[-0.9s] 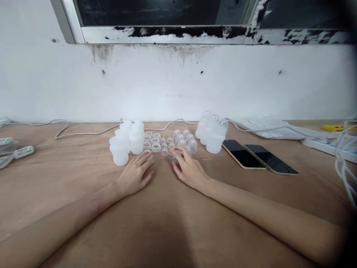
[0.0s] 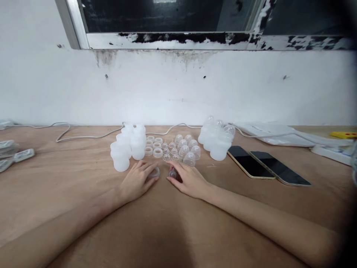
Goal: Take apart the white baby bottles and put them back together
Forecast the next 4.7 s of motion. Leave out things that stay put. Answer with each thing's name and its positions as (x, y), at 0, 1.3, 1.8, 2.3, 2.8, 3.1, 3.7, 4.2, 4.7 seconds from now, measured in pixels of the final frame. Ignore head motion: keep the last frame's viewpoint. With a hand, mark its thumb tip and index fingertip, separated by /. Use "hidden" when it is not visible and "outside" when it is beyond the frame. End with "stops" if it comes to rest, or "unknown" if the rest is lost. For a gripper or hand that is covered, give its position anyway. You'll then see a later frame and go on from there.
translucent screw ring: (154, 173) (159, 166) (161, 169) (165, 168) stops
clear silicone nipple: (173, 173) (163, 166) (166, 168) (165, 167) (165, 167) (165, 167) (167, 169) (165, 169) (165, 167)
left hand: (157, 178)/(160, 162) (163, 173)/(162, 161) (165, 176)/(166, 163) (166, 175)/(167, 163) (163, 168)/(161, 166) (163, 168)/(159, 168) (164, 174)/(163, 171) (162, 172)/(159, 171) (163, 169)/(160, 168)
right hand: (171, 177)/(166, 164) (164, 168)/(161, 166) (164, 170)/(166, 167) (165, 165)/(162, 163) (167, 166)/(162, 166) (166, 168)/(163, 166) (168, 169)/(165, 169) (166, 169)/(163, 168) (167, 166)/(164, 168)

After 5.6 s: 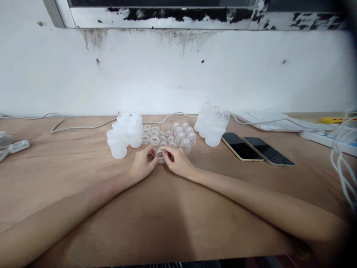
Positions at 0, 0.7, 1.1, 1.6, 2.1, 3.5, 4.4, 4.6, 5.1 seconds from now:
white baby bottle body: (117, 144) (117, 144) (117, 144) (117, 144) hidden (152, 152) (152, 154) (155, 156) (153, 157)
translucent screw ring: (161, 156) (160, 156) (161, 156) (164, 154) (167, 153) (169, 151) (169, 154) (171, 156) (170, 157)
clear silicone nipple: (161, 155) (160, 155) (161, 155) (166, 153) (168, 153) (175, 151) (175, 153) (176, 155) (177, 158)
left hand: (158, 156)/(157, 157) (159, 157)/(157, 154) (159, 154)/(158, 155) (147, 160)/(139, 141) unknown
right hand: (165, 154)/(157, 152) (165, 157)/(157, 152) (163, 153)/(161, 154) (165, 152)/(160, 147) (171, 146)/(164, 146) (169, 156)/(168, 144) (167, 158)/(167, 149) (170, 150)/(170, 157) (165, 166)/(163, 150)

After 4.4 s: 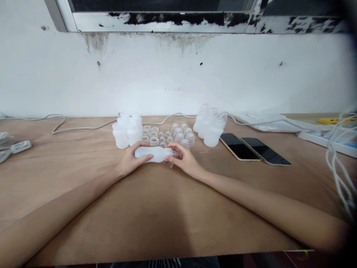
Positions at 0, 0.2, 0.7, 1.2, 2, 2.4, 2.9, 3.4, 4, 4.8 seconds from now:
translucent screw ring: (168, 154) (170, 156) (169, 157) (172, 157) (169, 160) (168, 155) (160, 141) (159, 141) (162, 147) (163, 147)
clear silicone nipple: (174, 153) (175, 155) (175, 158) hidden hidden (175, 154) (164, 138) (163, 138) (167, 144) (168, 144)
left hand: (152, 155)/(150, 148) (155, 164)/(155, 149) (152, 155)/(152, 149) (154, 168)/(156, 155) (155, 165)/(160, 151) (156, 163)/(157, 148) (152, 156)/(149, 143) (152, 155)/(150, 143) (154, 158)/(152, 145) (154, 159)/(153, 145)
right hand: (166, 158)/(166, 150) (168, 150)/(169, 157) (164, 165)/(162, 150) (167, 149)/(171, 165) (166, 153)/(170, 166) (176, 143)/(172, 155) (179, 151)/(181, 144) (183, 138)/(182, 138) (182, 141)/(181, 137) (178, 147)/(179, 138)

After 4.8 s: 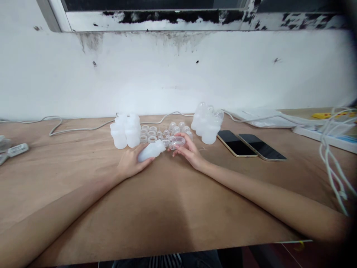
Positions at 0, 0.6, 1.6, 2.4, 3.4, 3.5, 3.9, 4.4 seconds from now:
white baby bottle body: (150, 152) (151, 155) (152, 158) (220, 142) (220, 139) stops
translucent screw ring: (161, 146) (163, 150) (164, 153) (228, 126) stops
clear silicone nipple: (166, 143) (169, 148) (170, 151) (231, 119) stops
clear dome cap: (177, 142) (172, 147) (172, 151) (231, 119) stops
left hand: (153, 158)/(151, 144) (154, 162)/(153, 145) (155, 165)/(157, 150) (152, 160)/(154, 145) (153, 171)/(158, 155) (154, 171)/(158, 155) unknown
right hand: (176, 145)/(176, 137) (171, 154)/(170, 142) (168, 160)/(166, 146) (220, 125)/(229, 118) (159, 167)/(155, 154) stops

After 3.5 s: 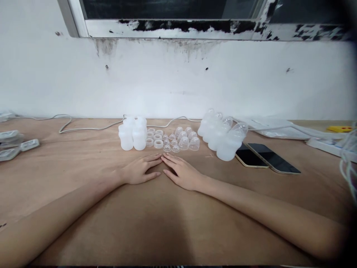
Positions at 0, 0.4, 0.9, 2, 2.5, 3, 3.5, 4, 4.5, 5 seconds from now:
translucent screw ring: (158, 144) (158, 144) (158, 144) (154, 144) (159, 148) (160, 150) (161, 153) (164, 154) (168, 158) (167, 160)
clear silicone nipple: (167, 147) (167, 147) (167, 147) (171, 157) (180, 143) (178, 144) (172, 148) (168, 153) (168, 157) (167, 159)
right hand: (166, 171)/(162, 157) (165, 171)/(161, 157) (165, 171)/(161, 157) (170, 161)/(169, 156) (179, 146)/(178, 139) (178, 147)/(177, 139) (176, 151)/(171, 143) (172, 159)/(167, 157) (170, 156)/(167, 152) (170, 162)/(165, 158)

